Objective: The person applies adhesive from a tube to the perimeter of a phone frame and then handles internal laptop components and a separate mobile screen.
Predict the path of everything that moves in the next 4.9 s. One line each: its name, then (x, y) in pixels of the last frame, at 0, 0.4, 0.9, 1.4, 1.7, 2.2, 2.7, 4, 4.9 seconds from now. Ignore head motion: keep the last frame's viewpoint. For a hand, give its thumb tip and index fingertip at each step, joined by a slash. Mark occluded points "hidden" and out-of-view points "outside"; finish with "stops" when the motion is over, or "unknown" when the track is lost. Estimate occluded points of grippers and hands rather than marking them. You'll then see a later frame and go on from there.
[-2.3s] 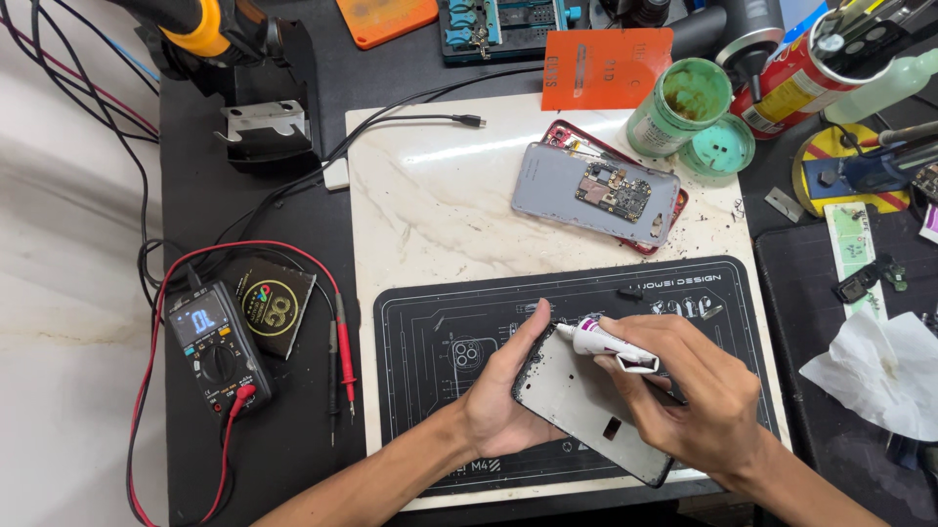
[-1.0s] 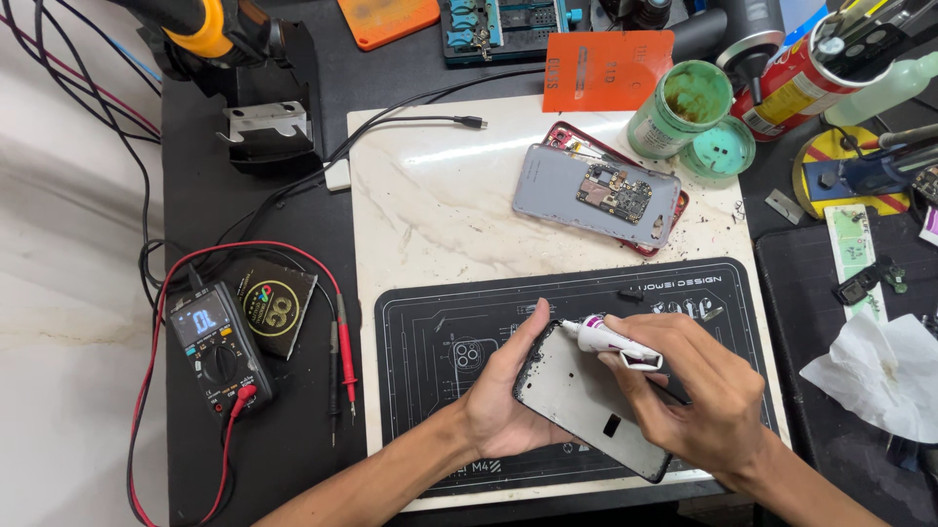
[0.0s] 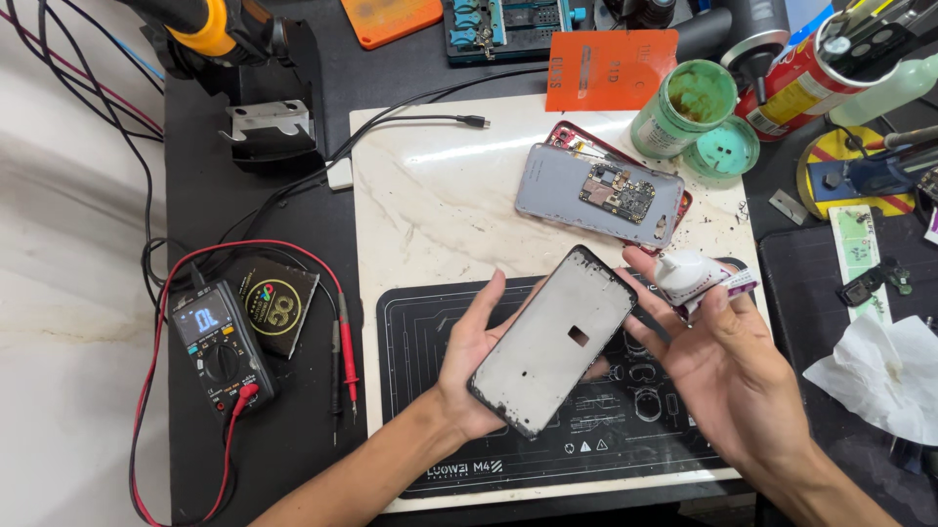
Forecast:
black-rimmed phone frame with silver plate: (553, 341) (547, 345) (569, 360) stops
white and purple adhesive tube: (701, 281) (618, 380) (567, 402) (558, 403) (560, 402) (558, 400) (557, 400) (558, 398) (564, 392)
left hand: (497, 274)/(582, 277) (529, 278)/(597, 300) (549, 300)/(601, 330) (550, 302)/(601, 329) (550, 302)/(598, 334) stops
right hand: (720, 289)/(675, 236) (606, 405)/(607, 357) (567, 419)/(559, 369) (556, 416)/(551, 370) (554, 414)/(552, 369) (554, 413)/(554, 368) (556, 417)/(552, 367) (559, 412)/(556, 366) (560, 405)/(558, 362)

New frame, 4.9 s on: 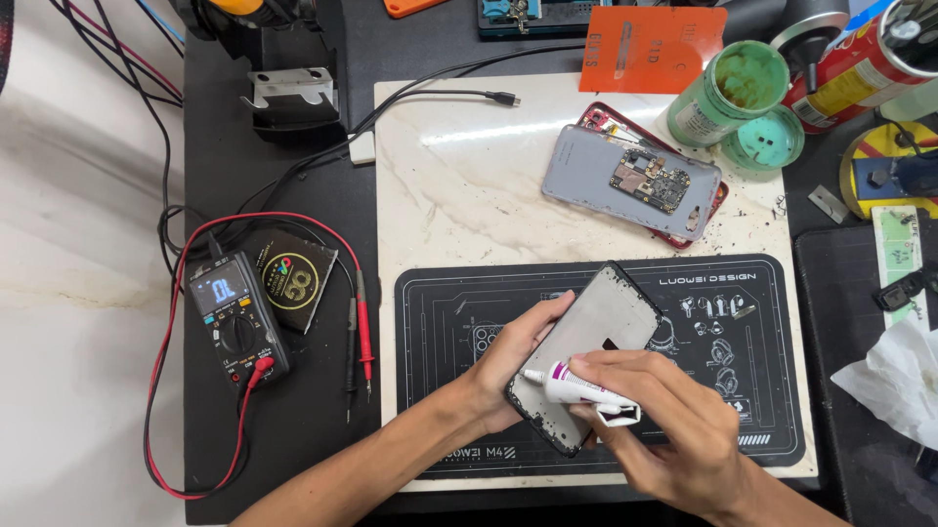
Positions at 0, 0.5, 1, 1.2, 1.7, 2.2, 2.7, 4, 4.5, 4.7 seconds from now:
right hand: (581, 405)/(580, 362) (581, 408)/(582, 363) (581, 404)/(586, 363) (581, 409)/(583, 364) (581, 410)/(585, 366) (584, 408)/(587, 364) (584, 404)/(591, 361) (587, 403)/(593, 362) (591, 400)/(593, 357) (594, 394)/(597, 351)

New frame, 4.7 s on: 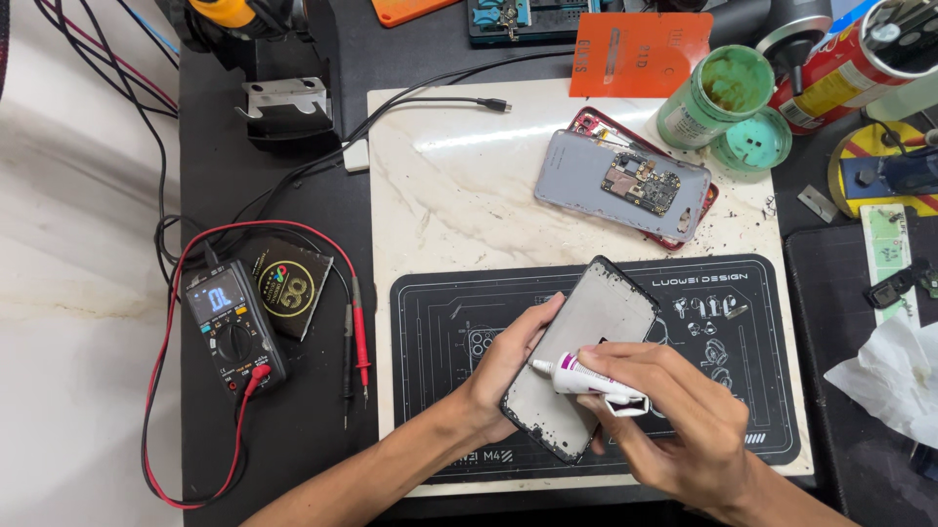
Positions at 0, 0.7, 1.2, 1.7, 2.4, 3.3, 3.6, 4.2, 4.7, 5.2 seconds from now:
black-rimmed phone frame with silver plate: (580, 357) (581, 358) (581, 359) (581, 361) (581, 360) (581, 360) (580, 361) (583, 364) (575, 391) (567, 402)
white and purple adhesive tube: (594, 384) (591, 387) (592, 386) (600, 373) (599, 375) (597, 380) (595, 384) (610, 387) (670, 315) (650, 314)
left hand: (552, 299)/(616, 342) (555, 298)/(617, 340) (556, 298)/(619, 338) (557, 299)/(621, 347) (555, 298)/(618, 343) (554, 299)/(619, 343) (556, 300)/(620, 346) (550, 304)/(616, 341) (554, 297)/(635, 343) (560, 301)/(636, 370)
right hand: (588, 394)/(590, 351) (587, 399)/(592, 358) (587, 400)/(590, 356) (592, 387)/(600, 346) (592, 388)/(600, 347) (589, 395)/(598, 351) (588, 397)/(595, 353) (598, 401)/(610, 361) (661, 326)/(682, 290) (640, 328)/(655, 293)

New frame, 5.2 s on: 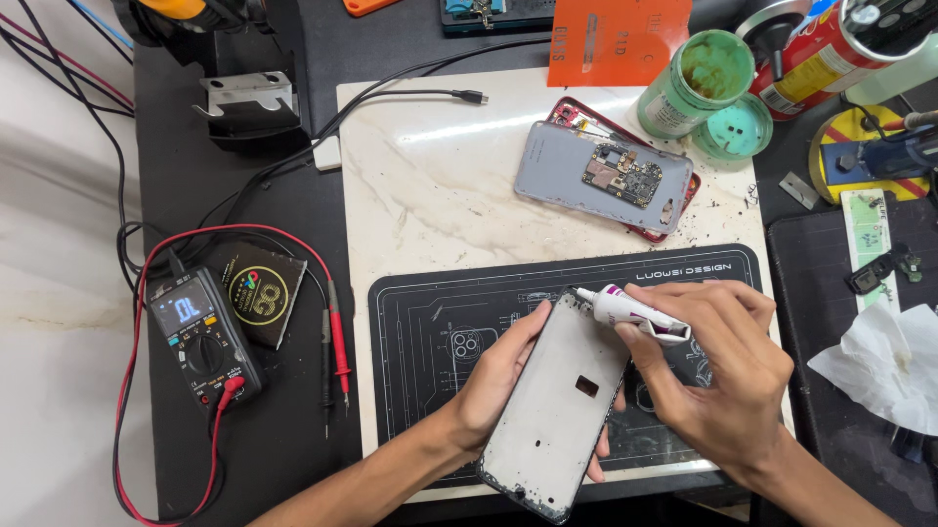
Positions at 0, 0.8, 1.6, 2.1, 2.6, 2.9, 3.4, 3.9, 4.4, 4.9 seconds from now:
white and purple adhesive tube: (633, 313) (626, 313) (625, 315) (625, 314) (623, 315) (625, 314) (622, 315) (621, 320) (618, 322) (582, 402)
left hand: (544, 303)/(624, 369) (541, 306)/(623, 370) (541, 307)/(622, 365) (540, 309)/(619, 362) (538, 307)/(620, 363) (539, 306)/(620, 364) (539, 307)/(620, 363) (539, 307)/(620, 363) (538, 304)/(622, 359) (547, 296)/(623, 309)
right hand: (624, 328)/(637, 291) (617, 328)/(632, 294) (617, 330)/(631, 294) (618, 332)/(629, 296) (615, 334)/(629, 298) (616, 331)/(629, 296) (615, 335)/(628, 300) (613, 337)/(624, 301) (612, 338)/(624, 306) (573, 415)/(577, 373)

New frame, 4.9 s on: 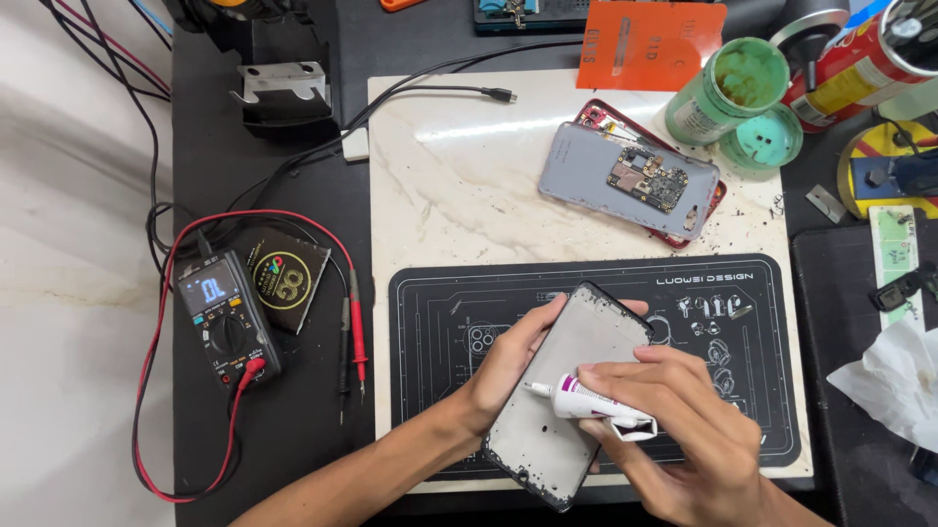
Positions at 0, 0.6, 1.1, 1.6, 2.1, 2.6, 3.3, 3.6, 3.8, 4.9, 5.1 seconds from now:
white and purple adhesive tube: (596, 405) (595, 400) (597, 397) (598, 396) (597, 396) (597, 400) (601, 394) (602, 393) (604, 392) (602, 394) (610, 382)
right hand: (587, 418)/(594, 375) (586, 413)/(590, 374) (588, 409)/(592, 370) (590, 410)/(594, 371) (589, 408)/(595, 372) (588, 410)/(597, 372) (594, 406)/(599, 366) (594, 405)/(600, 365) (596, 403)/(603, 362) (593, 406)/(601, 367) (599, 395)/(608, 357)

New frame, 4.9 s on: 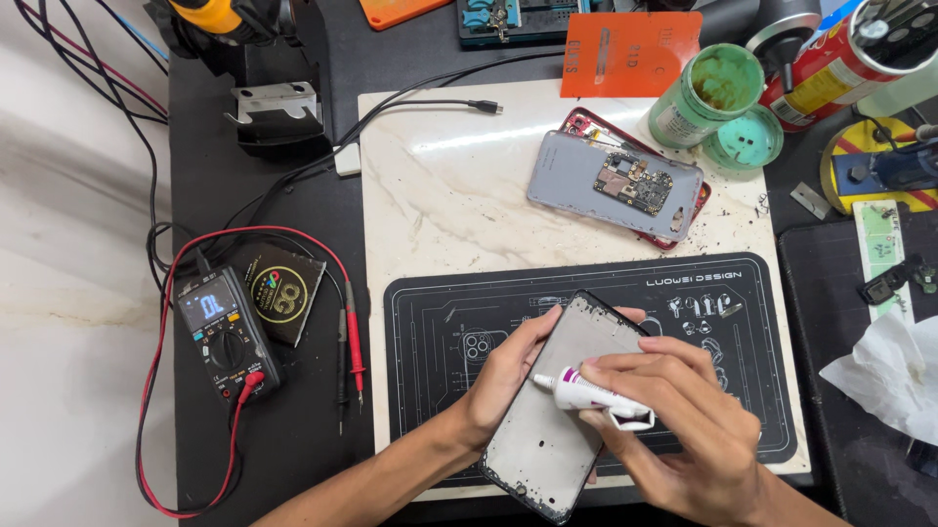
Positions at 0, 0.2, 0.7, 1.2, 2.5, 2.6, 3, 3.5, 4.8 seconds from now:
white and purple adhesive tube: (596, 398) (604, 386) (603, 389) (625, 363) (638, 330) (637, 334) (640, 332) (637, 332) (635, 344)
left hand: (556, 308)/(636, 321) (557, 305)/(640, 318) (557, 305)/(643, 318) (551, 309)/(635, 329) (556, 312)/(634, 360) stops
right hand: (588, 410)/(594, 371) (593, 400)/(601, 362) (596, 401)/(601, 361) (610, 375)/(620, 344) (632, 345)/(642, 316) (629, 350)/(638, 323) (629, 347)/(643, 319) (631, 346)/(641, 320) (628, 359)/(638, 330)

